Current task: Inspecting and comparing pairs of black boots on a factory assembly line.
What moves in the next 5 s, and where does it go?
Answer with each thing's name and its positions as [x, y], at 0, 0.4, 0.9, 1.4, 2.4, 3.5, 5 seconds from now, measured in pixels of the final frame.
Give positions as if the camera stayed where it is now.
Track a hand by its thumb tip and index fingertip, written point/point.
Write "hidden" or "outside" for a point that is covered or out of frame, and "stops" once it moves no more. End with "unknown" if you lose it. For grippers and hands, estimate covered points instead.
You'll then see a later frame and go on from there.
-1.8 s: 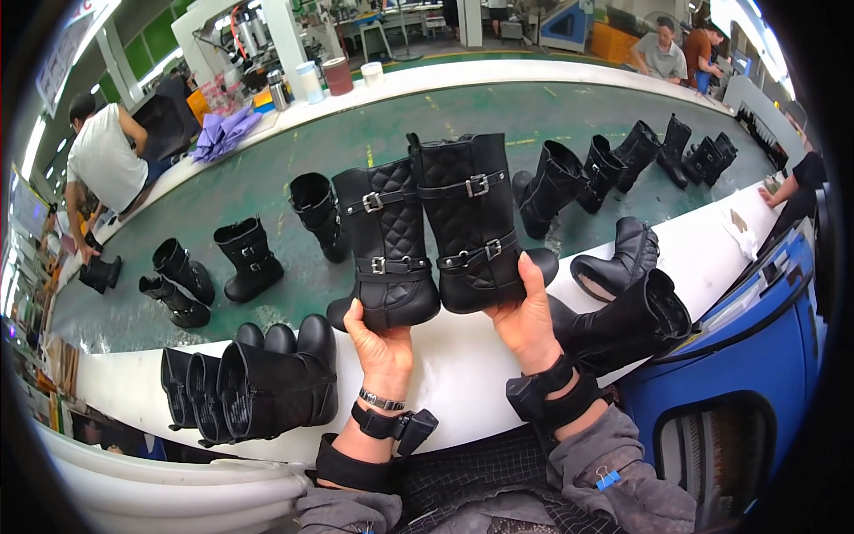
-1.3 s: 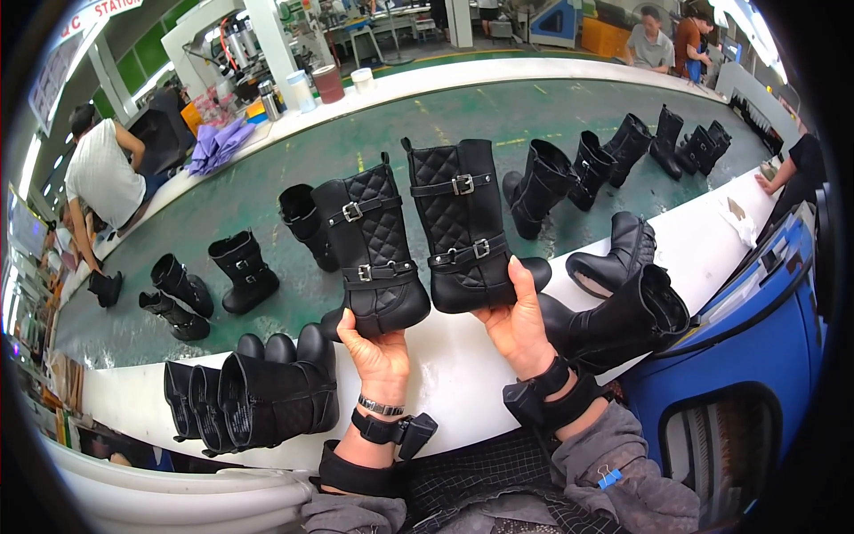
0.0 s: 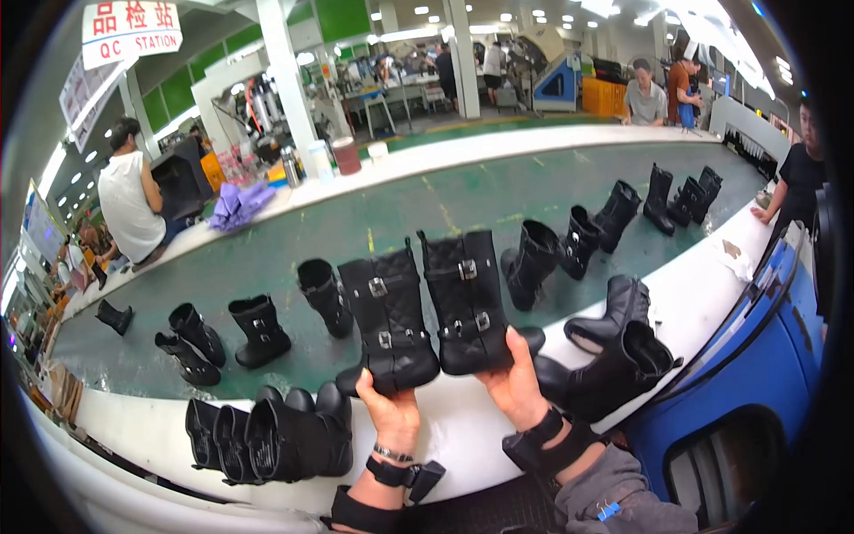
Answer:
black buckled boot: [388, 320] [386, 321] [384, 321] [385, 320] [365, 324] [353, 326] [359, 316]
black buckled boot: [470, 303] [467, 301] [468, 302] [465, 303] [431, 359] hidden [520, 382]
left hand: [360, 369]/[373, 350] [359, 367]/[372, 351] [358, 368]/[371, 352] [357, 370]/[369, 351] [341, 352]/[368, 329] [328, 334]/[328, 323] [466, 381]/[463, 372]
right hand: [514, 329]/[487, 325] [513, 326]/[488, 324] [510, 329]/[485, 327] [506, 329]/[482, 327] [404, 309]/[403, 312] [300, 309]/[299, 262] [494, 419]/[517, 376]

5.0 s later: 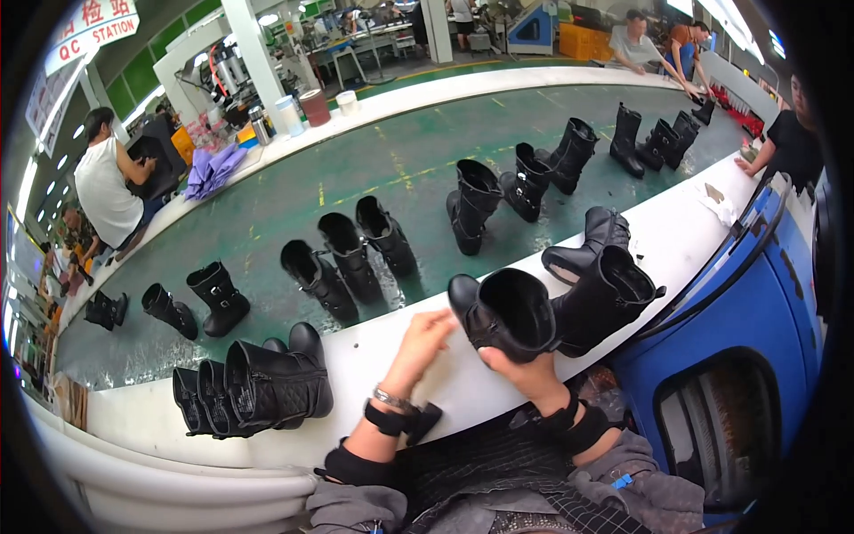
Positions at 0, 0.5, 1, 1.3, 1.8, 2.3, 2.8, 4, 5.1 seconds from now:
black buckled boot: [504, 314] [510, 308] [519, 308] [508, 314] [507, 318] [495, 328] [494, 326] [533, 306] [504, 343]
black buckled boot: [387, 236] [374, 231] [372, 301] [358, 370] [362, 383] [372, 381] [354, 353] [349, 278] [348, 262]
left hand: [451, 317]/[447, 309] [398, 240]/[379, 236] [356, 316]/[381, 284] [348, 384]/[377, 337] [368, 399]/[390, 347] [398, 380]/[386, 357] [392, 350]/[379, 329] [359, 288]/[376, 269] [390, 280]/[373, 268]
right hand: [482, 353]/[501, 307] [482, 347]/[494, 319] [489, 341]/[503, 310] [492, 337]/[494, 319] [496, 336]/[497, 313] [482, 348]/[483, 315] [482, 348]/[480, 318] [510, 340]/[515, 297] [479, 371]/[490, 334]

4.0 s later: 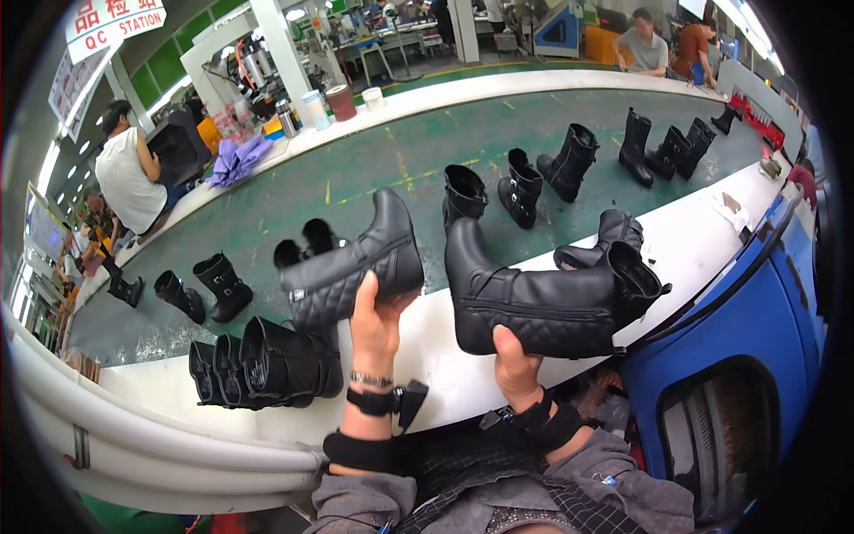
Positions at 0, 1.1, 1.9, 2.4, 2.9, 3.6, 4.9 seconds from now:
black buckled boot: [523, 302] [496, 330] [514, 327] [534, 324] [581, 284] [602, 281] [602, 281]
black buckled boot: [358, 267] [360, 252] [355, 248] stops
black buckled boot: [463, 195] [463, 195] [450, 206] [416, 222] [433, 277] [498, 324] [507, 329]
black buckled boot: [290, 360] [290, 360] [290, 360] [290, 360] [290, 360] [290, 360] [385, 371]
left hand: [367, 277]/[385, 260] [397, 272]/[383, 259] [461, 233]/[426, 215] [381, 220]/[395, 221] [368, 285]/[396, 271] [408, 411]/[373, 383] [386, 383]/[391, 363]
right hand: [502, 334]/[511, 293] [474, 361]/[487, 327] [485, 361]/[498, 326] [501, 348]/[513, 326] [552, 316]/[565, 296] [484, 373]/[494, 348] [495, 356]/[490, 330]

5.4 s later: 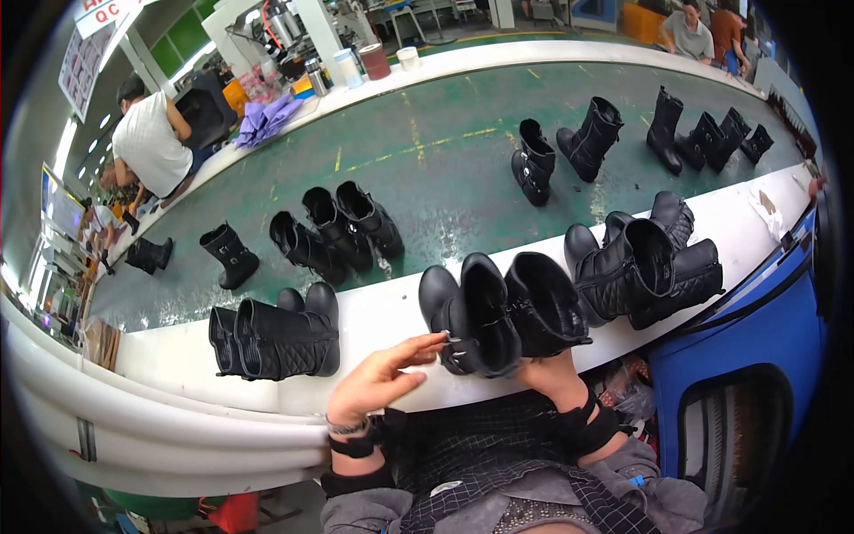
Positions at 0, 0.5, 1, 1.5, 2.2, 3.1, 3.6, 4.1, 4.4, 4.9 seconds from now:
black buckled boot: [370, 219] [364, 220] [400, 223] [455, 218] [448, 218] [353, 226] stops
black buckled boot: [536, 303] [514, 311] [524, 308] [524, 308] [524, 308] [519, 318] [532, 331] [530, 321] [570, 240] [567, 260]
black buckled boot: [468, 316] [468, 316] [468, 316] [468, 316] [468, 316] [464, 338] [490, 358] [497, 341] [417, 284] [423, 284]
left hand: [422, 371]/[430, 332] [389, 221]/[375, 234] [383, 247]/[384, 223] [417, 255]/[412, 223] [410, 242]/[411, 220] [448, 290]/[444, 300] [460, 298]/[443, 275] [451, 281]/[470, 268] [428, 267]/[471, 267] [458, 279]/[490, 281]
right hand: [503, 356]/[509, 314] [528, 348]/[530, 320] [518, 262]/[524, 207] [522, 235]/[520, 185] [524, 249]/[518, 190] [497, 283]/[493, 270] [510, 279]/[497, 252] [528, 261]/[497, 250] [540, 242]/[509, 253] [532, 264]/[496, 282]

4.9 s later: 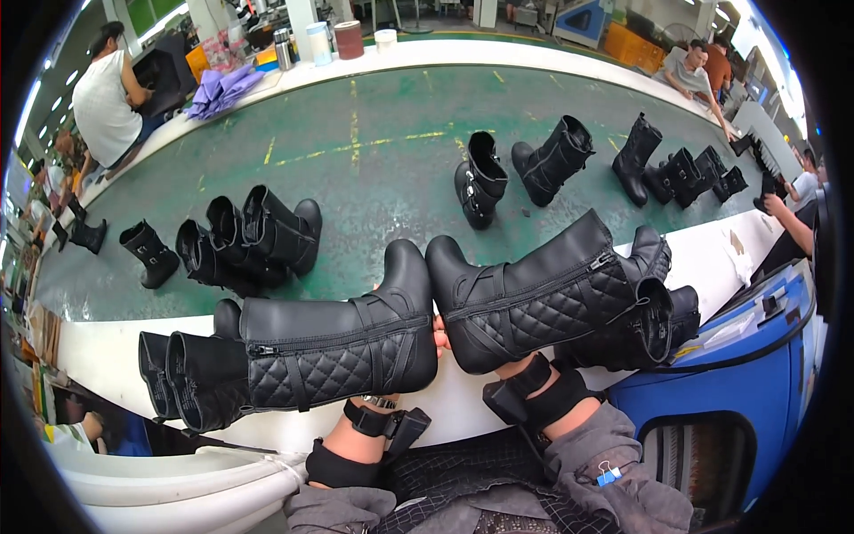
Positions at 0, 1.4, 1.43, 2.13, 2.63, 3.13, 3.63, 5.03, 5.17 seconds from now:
black buckled boot: [523, 296] [535, 302] [535, 302] [567, 307] [602, 360] [549, 278] [539, 267] [374, 263] [345, 216]
black buckled boot: [347, 340] [362, 351] [363, 352] [347, 370] [364, 383] [391, 280] [393, 278] [301, 272] [299, 244]
left hand: [396, 307]/[432, 311] [398, 318]/[432, 307] [397, 317]/[432, 307] [389, 327]/[431, 313] [440, 357]/[466, 346] [361, 354]/[376, 322] [361, 356]/[373, 326] [361, 273]/[366, 247] [328, 250]/[338, 227]
right hand: [482, 295]/[439, 311] [493, 310]/[479, 317] [492, 308]/[479, 317] [477, 308]/[473, 331] [489, 373]/[472, 363] [607, 317]/[573, 302] [577, 313]/[550, 305] [466, 231]/[433, 225] [419, 181]/[408, 183]

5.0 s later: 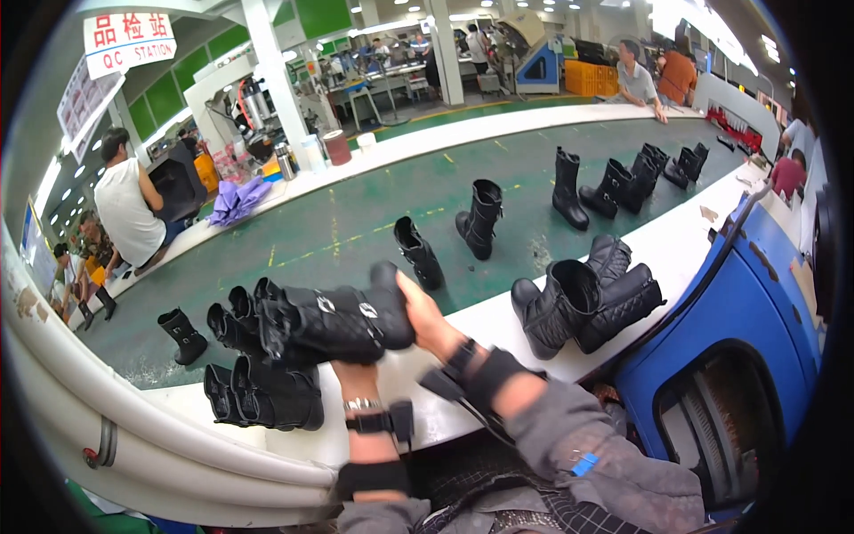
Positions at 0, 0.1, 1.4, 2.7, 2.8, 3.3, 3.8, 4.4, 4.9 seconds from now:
black buckled boot: [350, 318] [331, 292] [347, 299] stops
black buckled boot: [304, 336] [303, 320] [317, 312] stops
black buckled boot: [419, 252] [419, 252] [397, 330] [423, 357] [424, 360] [431, 370] [430, 368] [483, 326] [445, 293]
left hand: [348, 332]/[349, 313] [324, 321]/[331, 305] [371, 310]/[410, 305] [401, 340]/[396, 308] [401, 340]/[403, 311] [395, 343]/[411, 311] [403, 333]/[407, 313] [426, 374]/[463, 369] [335, 396]/[349, 388]
right hand: [409, 284]/[391, 287] [377, 258]/[376, 262] [418, 360]/[418, 310] [441, 391]/[438, 340] [455, 391]/[444, 351] [609, 356]/[626, 339] [612, 340]/[615, 324] [480, 368]/[504, 321] [463, 330]/[481, 292]

